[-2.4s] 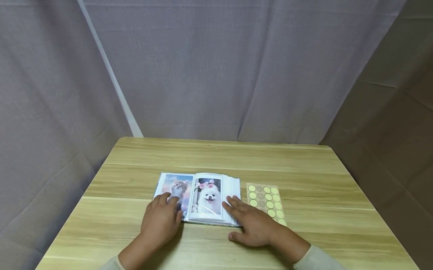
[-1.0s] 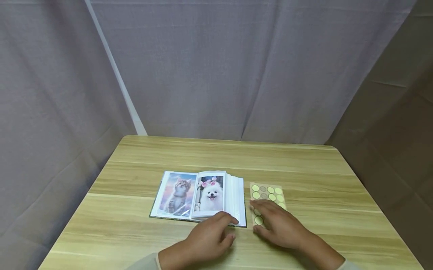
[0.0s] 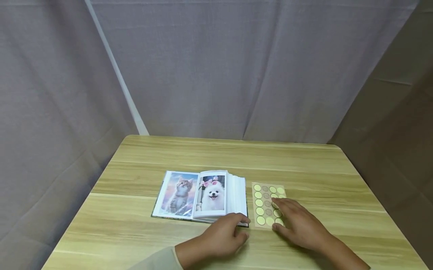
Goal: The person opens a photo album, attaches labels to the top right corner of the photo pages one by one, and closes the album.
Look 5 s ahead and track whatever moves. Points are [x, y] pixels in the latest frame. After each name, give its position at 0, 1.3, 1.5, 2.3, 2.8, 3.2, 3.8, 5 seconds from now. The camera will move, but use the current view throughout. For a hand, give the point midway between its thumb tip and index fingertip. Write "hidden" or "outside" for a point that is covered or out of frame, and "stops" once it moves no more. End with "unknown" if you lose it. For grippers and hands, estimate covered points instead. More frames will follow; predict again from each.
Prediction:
left hand: [256, 227] [266, 220] [265, 216] [270, 217] [271, 214] [271, 213] [271, 215] [269, 211]
right hand: [279, 210] [284, 210] [284, 210] [282, 212] [280, 212] [279, 212] [280, 214] [282, 219]

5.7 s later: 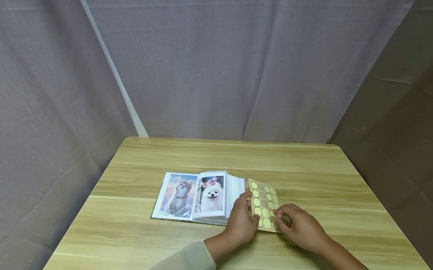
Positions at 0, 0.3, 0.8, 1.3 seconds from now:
left hand: [261, 204] [262, 207] [264, 213] unknown

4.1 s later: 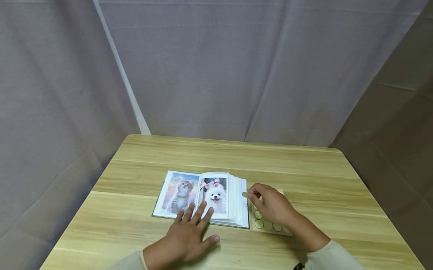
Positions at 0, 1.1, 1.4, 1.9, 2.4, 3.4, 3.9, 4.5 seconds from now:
round gold sticker: [245, 194] [233, 190] [230, 188] [226, 187] [222, 185] [214, 184] [210, 183] [207, 181]
right hand: [257, 197] [244, 190] [241, 189] [237, 187] [233, 185] [225, 183] [221, 182] [218, 181]

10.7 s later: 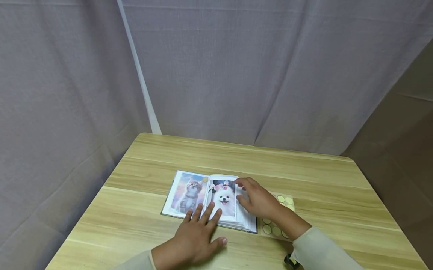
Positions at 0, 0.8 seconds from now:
right hand: [243, 188] [262, 196]

